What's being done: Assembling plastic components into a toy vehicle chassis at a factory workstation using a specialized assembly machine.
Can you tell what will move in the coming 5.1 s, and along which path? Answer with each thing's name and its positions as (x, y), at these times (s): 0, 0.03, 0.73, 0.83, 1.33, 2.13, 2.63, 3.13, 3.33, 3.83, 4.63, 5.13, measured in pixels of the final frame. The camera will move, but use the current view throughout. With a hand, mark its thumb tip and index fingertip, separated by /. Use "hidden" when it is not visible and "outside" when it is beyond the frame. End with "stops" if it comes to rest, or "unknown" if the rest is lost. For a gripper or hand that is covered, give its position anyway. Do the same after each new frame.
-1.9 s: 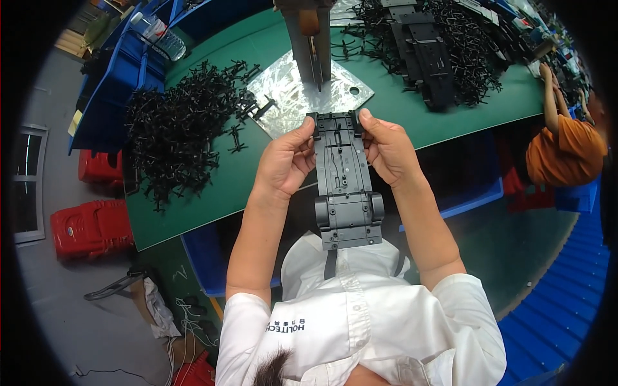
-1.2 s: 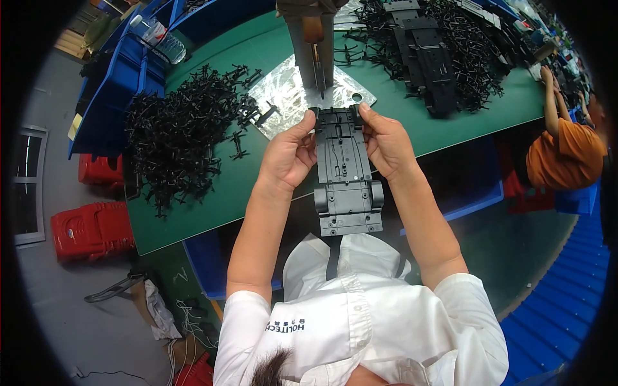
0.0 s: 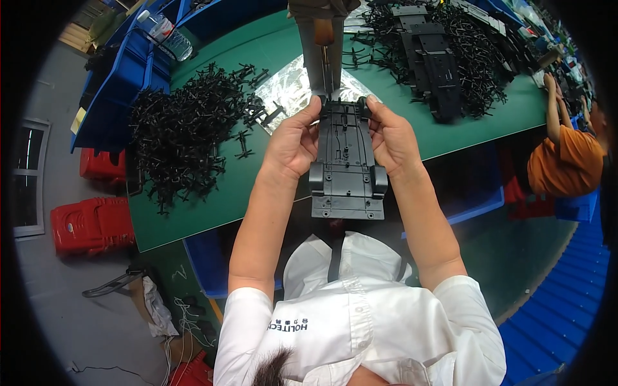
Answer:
black plastic toy car chassis: (346, 152) (346, 152) (345, 150) (345, 150) (345, 147) (343, 143) (343, 143) (339, 158) (336, 167) (337, 182) (338, 182) (339, 177)
left hand: (315, 100)/(325, 105) (316, 100)/(326, 105) (316, 98)/(326, 105) (315, 98)/(326, 105) (315, 95)/(326, 103) (315, 93)/(326, 103) (317, 94)/(328, 104) (316, 107)/(329, 113) (311, 114)/(326, 120) (306, 131)/(325, 133) (305, 138)/(323, 140) (307, 126)/(325, 126)
right hand: (372, 96)/(361, 102) (372, 96)/(361, 102) (373, 95)/(361, 101) (373, 95)/(362, 101) (373, 95)/(362, 100) (373, 93)/(362, 100) (373, 94)/(363, 100) (372, 104)/(361, 114) (368, 109)/(356, 122) (366, 123)/(350, 130) (365, 125)/(347, 132) (367, 118)/(351, 129)

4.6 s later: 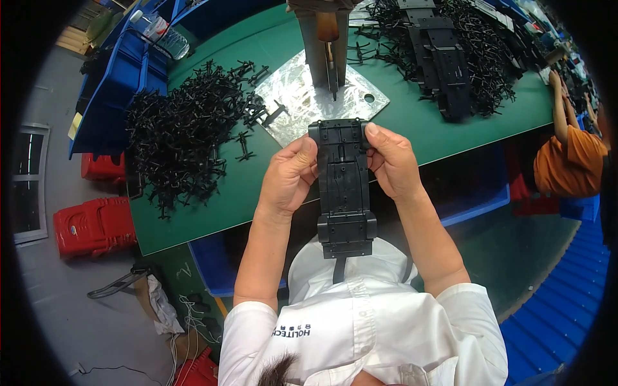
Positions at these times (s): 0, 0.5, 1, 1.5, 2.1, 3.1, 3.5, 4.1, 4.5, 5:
black plastic toy car chassis: (344, 186) (345, 180) (348, 162) (349, 160) (348, 159) (348, 159) (346, 161) (340, 165) (336, 164) (334, 162)
left hand: (308, 140)/(328, 141) (311, 127)/(330, 126) (321, 107)/(337, 110) (319, 101)/(332, 101) (320, 101)/(333, 103) (317, 100)/(331, 102) (314, 105)/(329, 107) (306, 115)/(320, 114) (298, 113)/(315, 114) (293, 111)/(310, 111)
right hand: (372, 126)/(353, 133) (374, 117)/(357, 129) (377, 105)/(365, 112) (379, 97)/(367, 107) (379, 96)/(368, 107) (376, 99)/(367, 105) (372, 104)/(361, 111) (365, 103)/(346, 113) (357, 102)/(340, 110) (356, 96)/(336, 108)

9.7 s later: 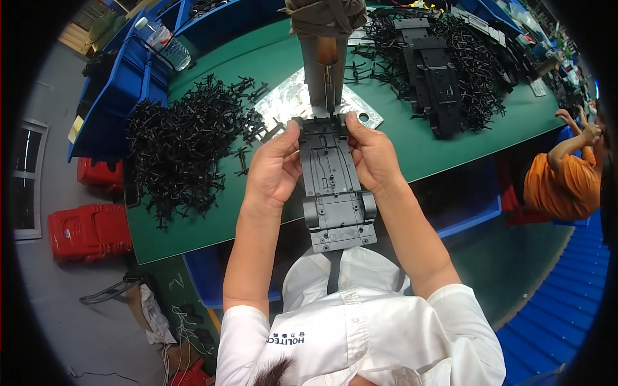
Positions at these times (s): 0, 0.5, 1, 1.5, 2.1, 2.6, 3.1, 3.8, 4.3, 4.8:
black plastic toy car chassis: (330, 175) (332, 188) (338, 217) (340, 225) (340, 223) (347, 210) (345, 195) (336, 182) stops
left hand: (291, 123)/(305, 127) (296, 138)/(310, 139) (298, 175)/(314, 167) (302, 185)/(318, 174) (300, 184)/(317, 173) (306, 167)/(322, 162) (303, 147)/(318, 147) (294, 132)/(313, 131) (294, 127)/(312, 127) (294, 124)/(312, 125)
right hand: (352, 114)/(335, 122) (355, 126)/(337, 138) (363, 153)/(338, 163) (366, 161)/(340, 171) (365, 159)/(338, 167) (367, 147)/(341, 155) (361, 130)/(341, 140) (353, 118)/(338, 127) (353, 117)/(336, 122) (353, 117)/(335, 121)

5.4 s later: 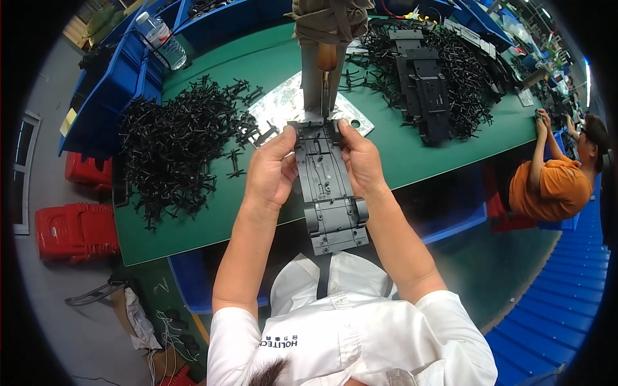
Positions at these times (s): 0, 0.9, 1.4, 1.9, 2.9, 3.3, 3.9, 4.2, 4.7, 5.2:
black plastic toy car chassis: (326, 180) (330, 187) (331, 210) (334, 222) (334, 215) (344, 211) (383, 212) (395, 208) (381, 207) (373, 195)
left hand: (288, 127)/(303, 129) (297, 134)/(309, 134) (300, 158)/(313, 155) (302, 181)/(313, 169) (286, 185)/(296, 171) (276, 209)/(280, 186) (346, 244)/(337, 222) (326, 224)/(347, 217) (342, 236)/(353, 229) (342, 230)/(352, 219)
right hand: (343, 122)/(325, 125) (349, 128)/(330, 132) (354, 146)/(333, 151) (360, 158)/(337, 164) (376, 159)/(344, 163) (431, 215)/(381, 199) (405, 221)/(385, 215) (419, 206)/(404, 203) (402, 192)/(389, 197) (438, 200)/(427, 202)

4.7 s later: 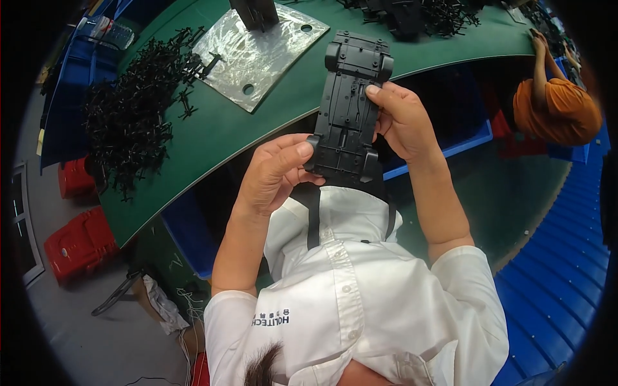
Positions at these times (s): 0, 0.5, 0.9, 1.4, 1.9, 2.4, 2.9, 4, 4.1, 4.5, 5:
black plastic toy car chassis: (350, 106) (335, 92) (342, 86) (334, 78) (322, 47) (304, 35) (298, 28) (295, 20) stops
left hand: (304, 147)/(322, 140) (301, 139)/(317, 127) (313, 133)/(328, 122) (303, 117)/(320, 112) (277, 71)/(297, 78) (255, 51)/(274, 56) (247, 42)/(264, 47) (247, 28)/(264, 35) stops
right hand: (374, 86)/(361, 95) (427, 98)/(415, 102) (379, 130)/(367, 109) (372, 118)/(362, 99) (348, 84)/(353, 62) (314, 62)/(327, 47) unknown

